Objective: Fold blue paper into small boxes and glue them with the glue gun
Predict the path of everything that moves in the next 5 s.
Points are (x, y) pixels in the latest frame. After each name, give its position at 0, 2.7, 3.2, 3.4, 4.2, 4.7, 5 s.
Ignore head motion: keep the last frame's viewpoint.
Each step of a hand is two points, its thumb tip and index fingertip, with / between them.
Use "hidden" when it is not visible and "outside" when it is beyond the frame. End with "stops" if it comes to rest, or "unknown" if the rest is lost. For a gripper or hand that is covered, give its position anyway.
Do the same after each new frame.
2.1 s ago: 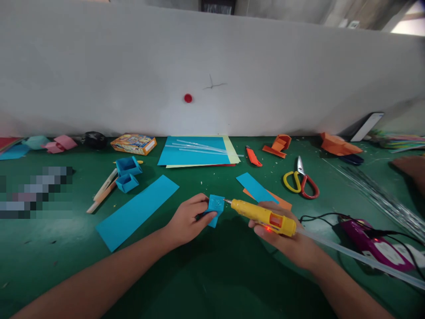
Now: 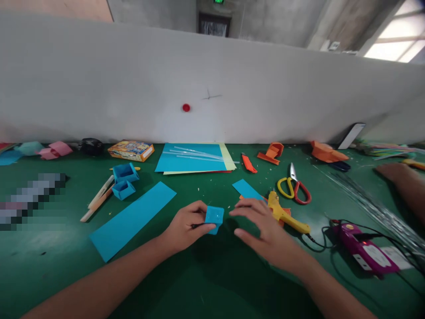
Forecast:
folded blue paper piece with square flap: (214, 219) (242, 222) (244, 215) (239, 217) (216, 227) (216, 228) (212, 228)
small open blue paper box: (123, 190) (144, 183) (197, 219) (205, 233) stops
left hand: (215, 224)/(215, 229) (151, 188)/(140, 184) (202, 235)/(206, 212) (209, 253)/(211, 228) (201, 247)/(206, 224) stops
right hand: (238, 228)/(232, 215) (242, 209)/(242, 209) (247, 210)/(245, 210) (243, 217)/(239, 218) (225, 232)/(215, 231) (221, 236)/(217, 237) (218, 238)/(218, 237)

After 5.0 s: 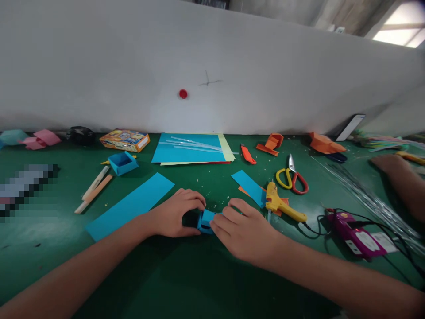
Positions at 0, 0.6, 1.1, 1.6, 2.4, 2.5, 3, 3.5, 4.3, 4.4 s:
folded blue paper piece with square flap: (211, 219) (209, 220) (209, 219) (216, 224) (215, 220) (216, 218) (218, 218) (221, 220) stops
left hand: (201, 236)/(204, 214) (200, 236)/(205, 215) (200, 237)/(205, 215) (200, 236)/(206, 215) (201, 234)/(208, 214) (201, 235)/(211, 211) (207, 238)/(214, 231) (206, 241)/(208, 235) (210, 242)/(212, 228) (211, 240)/(211, 225)
right hand: (217, 228)/(217, 227) (214, 227)/(215, 227) (219, 233)/(215, 235) (220, 232)/(209, 225) (220, 226)/(219, 231) (221, 227)/(218, 231) (221, 229)/(215, 232) (227, 224)/(218, 226) stops

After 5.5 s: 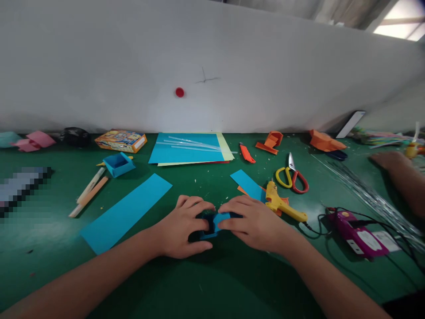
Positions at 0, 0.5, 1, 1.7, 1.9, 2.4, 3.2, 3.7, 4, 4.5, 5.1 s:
folded blue paper piece with square flap: (222, 220) (222, 219) (227, 212) (225, 208) (219, 205) (208, 199) (207, 202) stops
small open blue paper box: (209, 228) (208, 227) (208, 224) (218, 239) (213, 234) (209, 224) stops
left hand: (211, 247)/(208, 234) (207, 239)/(207, 229) (198, 203)/(199, 204) (210, 224)/(218, 209) (210, 219)/(211, 220) (204, 210)/(199, 213) stops
right hand: (228, 226)/(220, 228) (229, 225)/(221, 227) (233, 214)/(222, 223) (226, 217)/(219, 225) (226, 215)/(214, 222) (220, 233)/(211, 230) (217, 233)/(214, 231) (224, 230)/(217, 230) (225, 232)/(213, 230) (222, 234)/(211, 231) (213, 234)/(212, 227)

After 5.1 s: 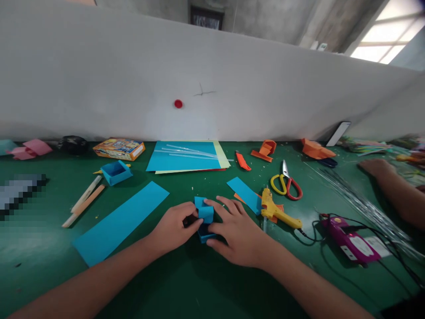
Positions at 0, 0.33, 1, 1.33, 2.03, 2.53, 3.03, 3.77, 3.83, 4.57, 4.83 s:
folded blue paper piece with square flap: (205, 210) (204, 209) (205, 203) (208, 204) (210, 219) (210, 222) (210, 231) (210, 225) (209, 224) (205, 228) (208, 228)
small open blue paper box: (207, 234) (207, 233) (207, 230) (209, 236) (210, 240) (212, 242) (210, 243) (210, 236) stops
left hand: (200, 219)/(195, 223) (201, 219)/(195, 223) (200, 217)/(198, 220) (201, 219)/(203, 217) (205, 232)/(210, 230) (204, 237)/(211, 230) (204, 235)/(211, 234) (207, 231)/(208, 229) (207, 231)/(208, 230) (205, 229)/(203, 233) (206, 230)/(208, 231)
right hand: (210, 243)/(209, 235) (209, 246)/(208, 236) (219, 213)/(218, 212) (213, 218)/(216, 221) (215, 221)/(215, 222) (215, 228)/(215, 226) (220, 229)/(207, 217) (218, 225)/(210, 205) (218, 224)/(209, 207) (265, 203)/(262, 186) (283, 219)/(278, 203)

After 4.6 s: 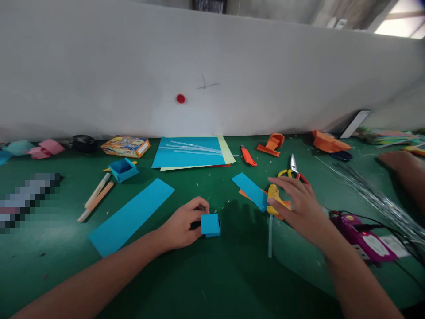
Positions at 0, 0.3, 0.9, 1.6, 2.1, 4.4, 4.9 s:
yellow hot glue gun: (276, 201) (281, 205) (293, 185) (286, 183) (295, 185) hidden (254, 203)
short blue paper strip: (250, 191) (250, 191) (260, 180) (259, 186) (238, 192) (252, 185) (252, 185)
orange paper strip: (265, 201) (265, 201) (259, 185) (252, 207) (234, 212) (241, 198) (241, 198)
left hand: (210, 224)/(208, 229) (211, 226)/(213, 226) stops
right hand: (271, 199)/(269, 182) (290, 216)/(286, 199) (294, 192)/(296, 180) (282, 194)/(285, 186) (281, 193)/(280, 188) unknown

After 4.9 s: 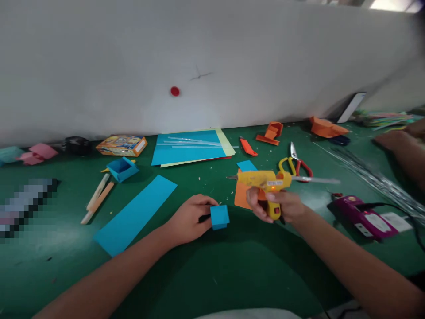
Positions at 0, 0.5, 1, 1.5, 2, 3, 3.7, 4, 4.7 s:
yellow hot glue gun: (266, 183) (257, 202) (258, 199) (265, 185) (263, 208) (262, 222) (258, 221) stops
folded blue paper piece with square flap: (219, 214) (224, 214) (211, 206) (214, 205) (218, 211) (218, 215) (217, 213) stops
left hand: (216, 218)/(221, 218) (216, 221)/(223, 212) (213, 211)/(221, 202) (212, 207)/(214, 214) (217, 217)/(218, 221) (214, 220)/(209, 226) (213, 216)/(209, 225) stops
right hand: (268, 189)/(253, 199) (254, 219)/(247, 223) (255, 215)/(247, 219) (264, 199)/(257, 207) (256, 223)/(251, 227) (252, 238)/(253, 234) (248, 238)/(257, 241) (249, 239)/(254, 240) (248, 235)/(251, 234)

